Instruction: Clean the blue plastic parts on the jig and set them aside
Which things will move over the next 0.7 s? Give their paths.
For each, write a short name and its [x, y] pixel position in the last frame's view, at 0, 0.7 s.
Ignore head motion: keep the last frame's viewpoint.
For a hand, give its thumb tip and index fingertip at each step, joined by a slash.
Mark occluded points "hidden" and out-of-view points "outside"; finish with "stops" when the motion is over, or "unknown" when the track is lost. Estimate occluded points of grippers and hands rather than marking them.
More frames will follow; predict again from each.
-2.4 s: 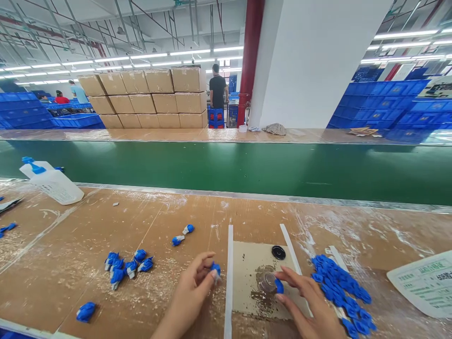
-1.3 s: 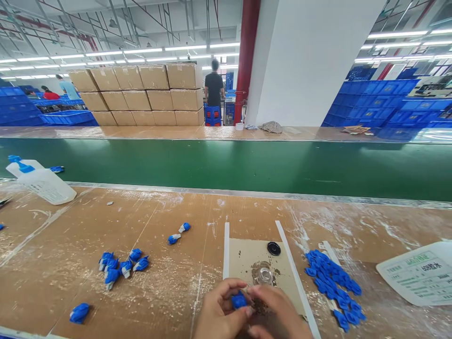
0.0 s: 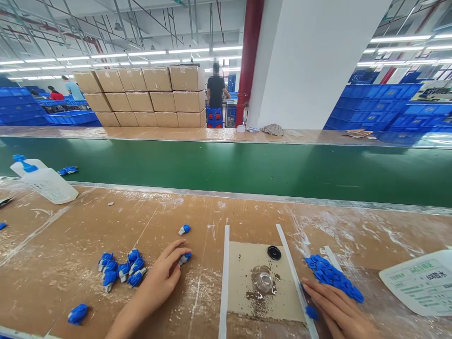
blue and white plastic part: [185, 257] [196, 268]
flat blue plastic cover: [311, 312] [296, 294]
left hand: [176, 262]/[191, 253] [200, 270]/[205, 262]
right hand: [321, 306]/[305, 289] [300, 298]/[292, 280]

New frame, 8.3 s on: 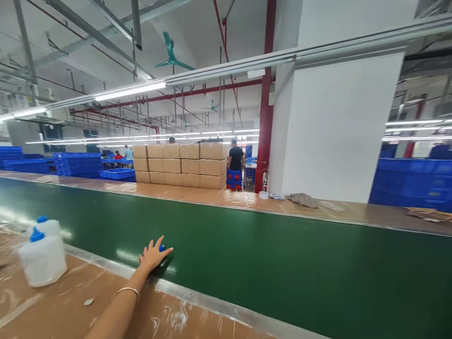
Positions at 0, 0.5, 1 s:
handful of blue and white plastic parts: [162, 249] [175, 264] outside
left hand: [170, 247]/[162, 239] [179, 268]/[181, 265] outside

